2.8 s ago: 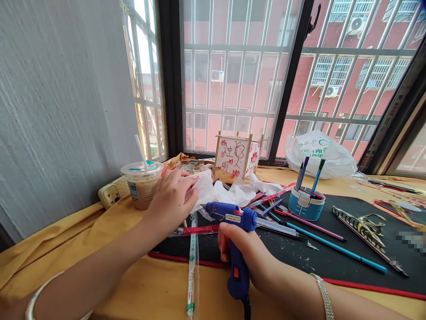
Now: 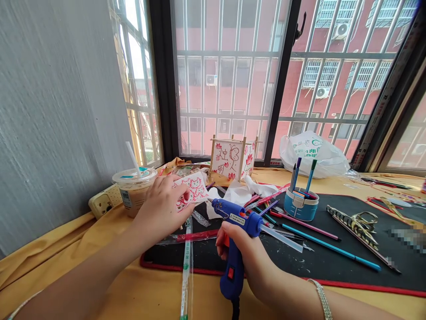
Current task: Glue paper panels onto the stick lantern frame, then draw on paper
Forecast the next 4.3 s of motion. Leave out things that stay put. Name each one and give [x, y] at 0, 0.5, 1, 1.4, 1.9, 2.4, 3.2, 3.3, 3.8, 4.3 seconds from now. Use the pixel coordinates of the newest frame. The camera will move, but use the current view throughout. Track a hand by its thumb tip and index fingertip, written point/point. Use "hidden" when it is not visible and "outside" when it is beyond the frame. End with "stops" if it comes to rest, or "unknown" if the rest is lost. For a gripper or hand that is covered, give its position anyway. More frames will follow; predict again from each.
blue hot glue gun: [236, 229] [230, 233] [229, 232] [229, 233] [231, 230] [233, 228] [243, 227] [243, 228] [244, 225] [248, 224]
stick lantern frame with red cat-drawing paper panel: [190, 191] [192, 192] [193, 192] [193, 192] [193, 191] [192, 191] [192, 191] [192, 191] [192, 194] [197, 200]
left hand: [194, 202]/[186, 201] [193, 203]/[187, 205] [192, 203]/[187, 204] [191, 203]/[186, 203] [193, 201]/[185, 203] [190, 202]/[185, 203] [192, 201]/[183, 200] [193, 202]/[183, 200] [196, 206]/[184, 201] [196, 212]/[196, 203]
right hand: [220, 222]/[221, 243] [213, 231]/[216, 253] [212, 227]/[218, 251] [213, 228]/[219, 250] [214, 224]/[220, 242] [215, 219]/[220, 239] [229, 217]/[230, 235] [230, 217]/[230, 237] [230, 216]/[231, 234] [232, 216]/[232, 231]

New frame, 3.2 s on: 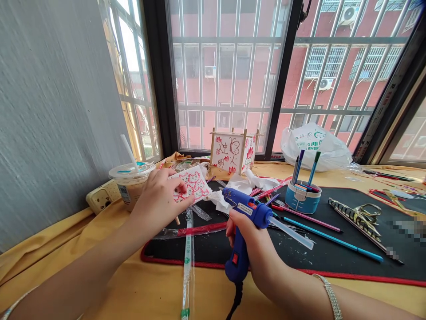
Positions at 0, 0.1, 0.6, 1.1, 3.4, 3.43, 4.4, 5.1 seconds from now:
stick lantern frame with red cat-drawing paper panel: [192, 185] [191, 186] [191, 188] [197, 194] [197, 184] [197, 184] [195, 185] [198, 188]
left hand: [192, 195]/[182, 195] [193, 196]/[182, 195] [196, 200]/[183, 195] [196, 206]/[196, 197] [203, 197]/[197, 197] [204, 197]/[196, 197] [201, 193]/[199, 197] [197, 191]/[191, 199]
right hand: [230, 211]/[231, 229] [231, 211]/[231, 230] [231, 210]/[232, 228] [234, 210]/[233, 225] [232, 207]/[231, 214] [231, 208]/[230, 214] unknown

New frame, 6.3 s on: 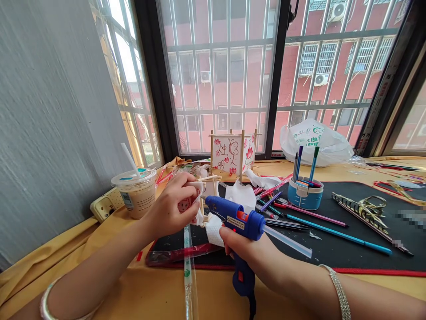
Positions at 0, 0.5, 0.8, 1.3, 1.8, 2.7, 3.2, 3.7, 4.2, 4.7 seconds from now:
blue hot glue gun: [240, 230] [239, 229] [239, 230] [247, 223] [245, 223] [242, 227] [246, 214] [247, 213] [251, 210] [253, 212]
stick lantern frame with red cat-drawing paper panel: [200, 197] [200, 197] [199, 196] [198, 198] [199, 197] [199, 195] [194, 192] [191, 206] [189, 200] [186, 206]
left hand: [198, 199]/[192, 208] [198, 198]/[191, 207] [198, 198]/[191, 207] [194, 190]/[191, 202] [197, 193]/[188, 199] [194, 192]/[188, 196] [194, 192]/[197, 191] [170, 201]/[184, 199] [174, 194]/[188, 196] [187, 191]/[190, 187]
right hand: [217, 231]/[228, 244] [217, 231]/[229, 243] [217, 234]/[229, 244] [229, 224]/[238, 240] [230, 222]/[235, 242] [225, 226]/[231, 253] [233, 201]/[231, 219] [235, 199]/[232, 218] [239, 199]/[233, 218] [238, 200]/[231, 217]

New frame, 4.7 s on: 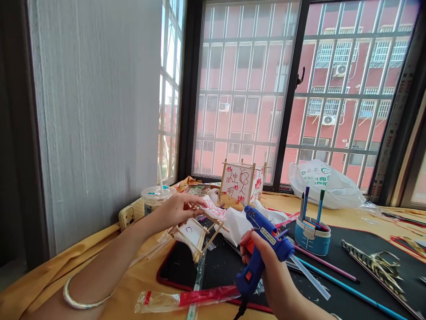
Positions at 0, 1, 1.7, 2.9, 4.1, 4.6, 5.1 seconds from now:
blue hot glue gun: [263, 244] [252, 258] [253, 253] [256, 252] [264, 245] [256, 244] [254, 243]
stick lantern frame with red cat-drawing paper panel: [201, 227] [210, 232] [212, 227] [212, 225] [215, 222] stops
left hand: [205, 213]/[206, 210] [215, 219]/[217, 216] [212, 218]/[219, 216] [211, 215]/[217, 211] [210, 216]/[218, 214] [212, 220]/[218, 222] [215, 223]/[220, 216]
right hand: [251, 230]/[242, 246] [236, 247]/[237, 277] [239, 243]/[241, 277] [241, 241]/[245, 277] [254, 240]/[240, 253] [245, 240]/[233, 250] [242, 238]/[230, 243]

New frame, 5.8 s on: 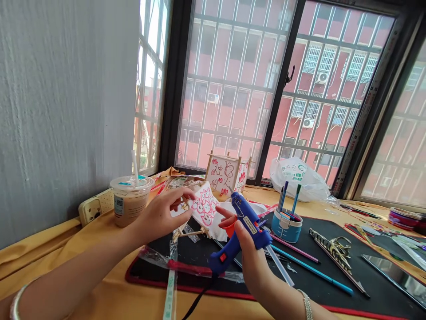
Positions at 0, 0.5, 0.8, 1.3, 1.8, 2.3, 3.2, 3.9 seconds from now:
blue hot glue gun: [244, 228] [240, 228] [246, 230] [245, 230] [242, 230] [241, 231] [241, 232] [223, 227]
stick lantern frame with red cat-drawing paper panel: [198, 212] [190, 220] [190, 221] [183, 214] [189, 213] [189, 213] [189, 213] [186, 208]
left hand: [193, 210]/[193, 202] [185, 205]/[185, 199] [183, 212]/[191, 208] [170, 207]/[184, 205] [202, 209]/[206, 208] [199, 221]/[203, 207] [200, 226]/[209, 202] [187, 236]/[194, 236]
right hand: [235, 221]/[221, 226] [235, 221]/[217, 221] [238, 223]/[221, 226] [243, 224]/[225, 228] [242, 222]/[220, 226] [242, 224]/[221, 227] [239, 224]/[221, 230] [224, 225]/[201, 232]

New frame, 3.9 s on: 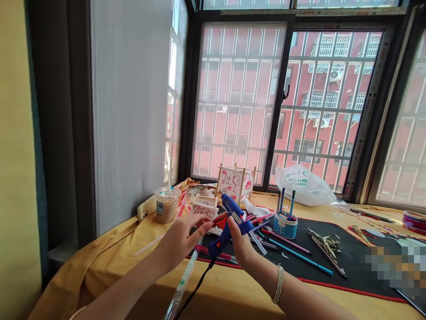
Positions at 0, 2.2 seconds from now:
blue hot glue gun: [230, 220] [154, 240]
left hand: [208, 221]/[212, 224] outside

